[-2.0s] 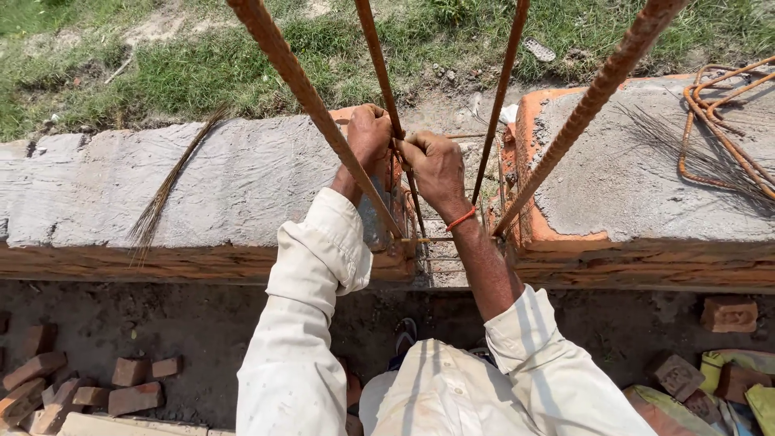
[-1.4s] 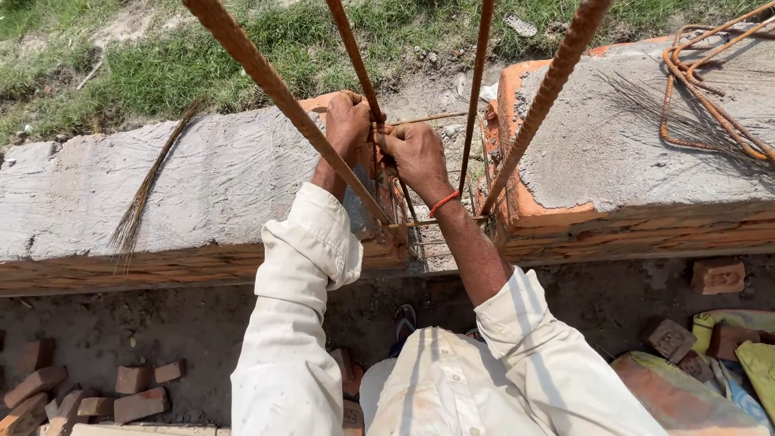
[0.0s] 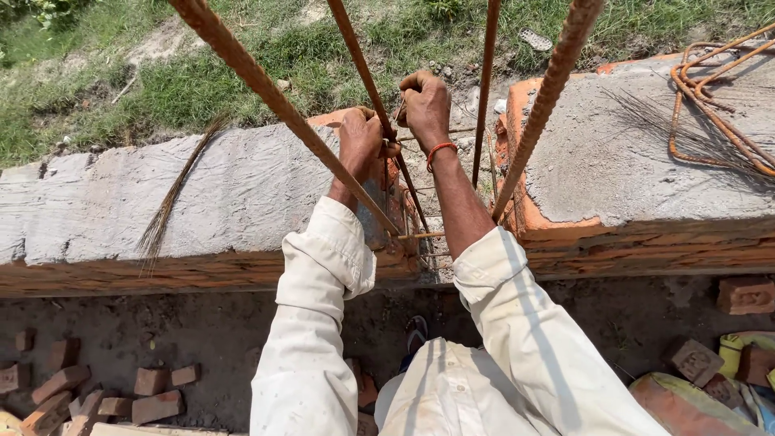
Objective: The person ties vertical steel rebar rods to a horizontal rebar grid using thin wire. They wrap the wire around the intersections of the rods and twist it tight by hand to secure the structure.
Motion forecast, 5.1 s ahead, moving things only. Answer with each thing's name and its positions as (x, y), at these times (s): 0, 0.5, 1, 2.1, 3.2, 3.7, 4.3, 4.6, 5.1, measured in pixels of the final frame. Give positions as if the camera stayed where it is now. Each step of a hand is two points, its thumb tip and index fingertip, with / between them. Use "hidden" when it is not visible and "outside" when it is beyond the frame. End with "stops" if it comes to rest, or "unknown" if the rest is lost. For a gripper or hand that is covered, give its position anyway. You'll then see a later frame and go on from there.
short thin tie wire: (398, 117) (392, 124) (390, 130) (396, 137) (403, 137) hidden hidden hidden hidden
left hand: (378, 120)/(384, 123) (380, 121)/(384, 123) (379, 122)/(384, 124) (376, 119)/(384, 121) (397, 115)/(397, 115) (396, 113)/(394, 113) (398, 103)/(401, 105) (400, 109)/(399, 98) (396, 116)/(391, 95)
right hand: (409, 91)/(401, 87) (390, 103)/(382, 100) (387, 101)/(379, 95) (398, 112)/(393, 109) (410, 126)/(413, 123) (386, 123)/(386, 122) (382, 120)/(399, 128) (379, 116)/(388, 126) (388, 117)/(393, 124)

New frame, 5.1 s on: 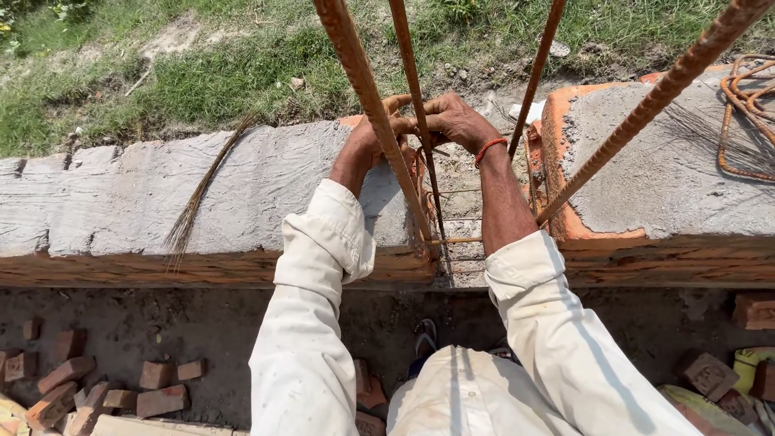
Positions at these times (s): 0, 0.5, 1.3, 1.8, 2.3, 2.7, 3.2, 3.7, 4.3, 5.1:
short thin tie wire: hidden hidden (416, 125) (403, 122) (419, 130) (430, 136) (426, 137) (421, 131) hidden hidden
left hand: (417, 121)/(410, 99) (425, 123)/(413, 99) (398, 100)/(395, 108) (391, 97)/(387, 96) (406, 111)/(405, 112) (422, 134)/(434, 131) (412, 140)/(418, 128) (425, 122)/(421, 120) (406, 126)/(415, 124) (420, 137)/(424, 124)
right hand: (411, 122)/(414, 129) (411, 119)/(418, 124) (418, 114)/(418, 117) (411, 125)/(406, 120) (410, 123)/(410, 122) (444, 111)/(452, 119) (436, 124)/(441, 128) (425, 126)/(422, 124) (410, 133)/(427, 137) (412, 130)/(425, 135)

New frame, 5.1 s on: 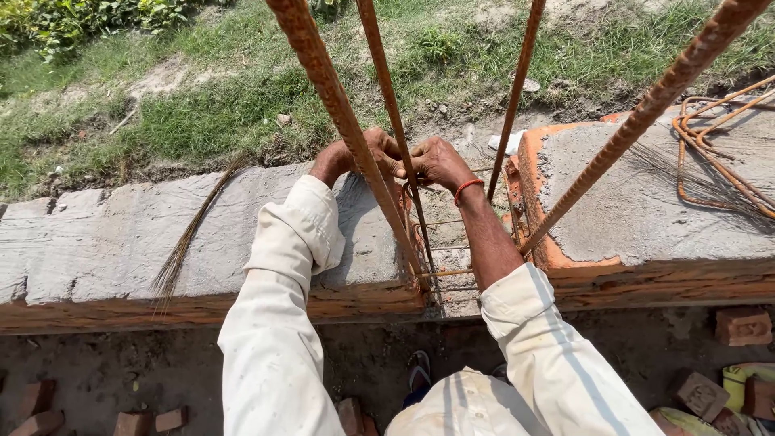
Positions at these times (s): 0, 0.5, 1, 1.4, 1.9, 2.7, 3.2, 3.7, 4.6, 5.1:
short thin tie wire: hidden hidden hidden (399, 179) (415, 177) (414, 175) (417, 173) (418, 178) (424, 177) (416, 183)
left hand: (405, 178)/(408, 164) (395, 174)/(404, 161) (397, 171)/(390, 159) (400, 161)/(392, 151) (406, 139)/(395, 136) (413, 158)/(406, 152) (407, 145)/(401, 143) (380, 149)/(379, 148) (403, 162)/(406, 162) (411, 183)/(415, 181)
right hand: (396, 171)/(409, 175) (398, 169)/(413, 175) (405, 172)/(412, 175) (406, 171)/(411, 175) (428, 161)/(426, 172) (417, 166)/(422, 170) (421, 167)/(414, 157) (420, 179)/(418, 172) (430, 171)/(431, 174) (420, 160)/(431, 161)

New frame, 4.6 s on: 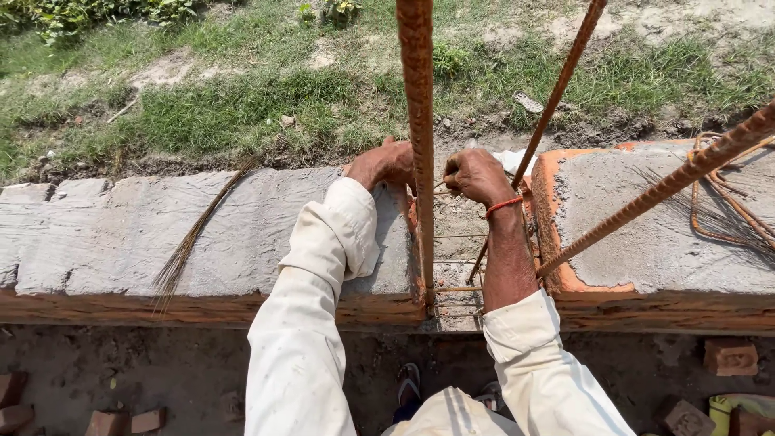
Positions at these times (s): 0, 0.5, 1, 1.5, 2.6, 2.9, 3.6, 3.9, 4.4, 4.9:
bundle of thin binding wires: (195, 231) (195, 231) (195, 231) (195, 231) (195, 231) (195, 231) (195, 231) (195, 231) (209, 210) (179, 201)
short thin tie wire: (438, 185) (431, 190) (450, 165) (456, 167) hidden hidden hidden hidden hidden hidden
left hand: (418, 169)/(420, 169) (425, 190)/(429, 188) (432, 188)/(434, 179) (434, 192)/(433, 184) (438, 188)/(430, 180) (435, 183)/(436, 172) (437, 196)/(432, 176) (370, 213)/(369, 197) (211, 212)/(194, 200) (178, 216)/(176, 221)
right hand: (445, 179)/(446, 182) (437, 168)/(447, 169) (452, 146)/(453, 147) (458, 144)/(463, 146) (461, 128)/(461, 125) (499, 243)/(496, 241) (459, 279)/(465, 280) (458, 283)/(463, 280) (459, 279)/(467, 281) (463, 299)/(465, 295)

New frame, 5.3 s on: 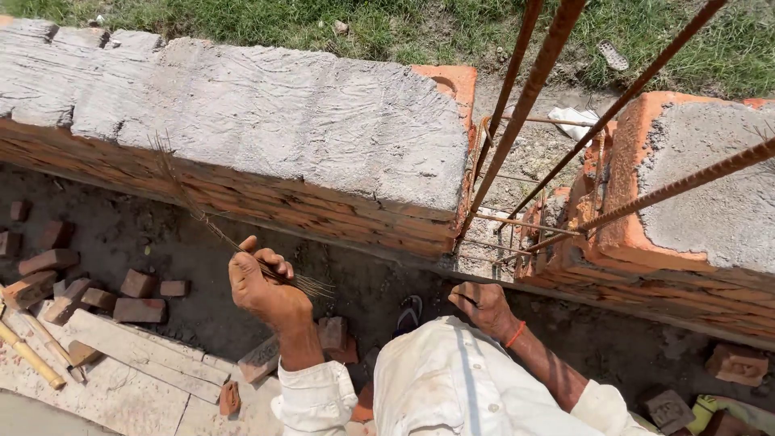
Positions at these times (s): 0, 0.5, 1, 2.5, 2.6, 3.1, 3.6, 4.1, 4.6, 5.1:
bundle of thin binding wires: (230, 242) (299, 240) (324, 229) (301, 120) stops
thin binding wire strand: hidden hidden (373, 268) (499, 326) (512, 329) (518, 305) (505, 300) (514, 298) (498, 302) (492, 308)
left hand: (234, 254)/(249, 240) (331, 261)/(329, 250) (344, 253)/(341, 242) (462, 310)/(486, 298) (477, 315)/(503, 305) (500, 299)/(504, 288) (498, 254)/(504, 260) (485, 287)/(485, 290) (493, 266)/(493, 269) (495, 266)/(501, 270)
right hand: (452, 297)/(455, 293) (373, 279)/(374, 266) (383, 279)/(392, 271) (516, 358)/(532, 361) (524, 353)/(540, 356) (531, 328)/(539, 333) (508, 309)/(512, 312) (536, 317)/(545, 310) (499, 328)/(502, 327) (491, 325)/(494, 322)

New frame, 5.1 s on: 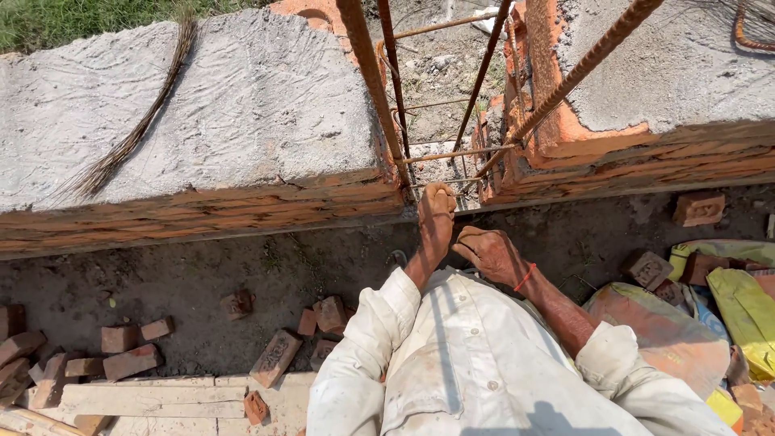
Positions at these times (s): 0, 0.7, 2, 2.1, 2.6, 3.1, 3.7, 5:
thin binding wire strand: (453, 233) (462, 216) (476, 161) hidden hidden hidden hidden (468, 225)
left hand: (442, 190)/(451, 192) (446, 172)/(455, 178) (471, 125)/(481, 127) (468, 113)/(474, 112) (465, 84)/(465, 82) (474, 79)/(470, 90) (466, 87)/(463, 82) (175, 173)/(152, 140)
right hand: (456, 248)/(460, 244) (459, 221)/(458, 224) (483, 158)/(474, 160) (481, 140)/(473, 143) (479, 93)/(467, 102) (468, 127)/(464, 133) (456, 144)/(456, 150) (492, 254)/(487, 251)

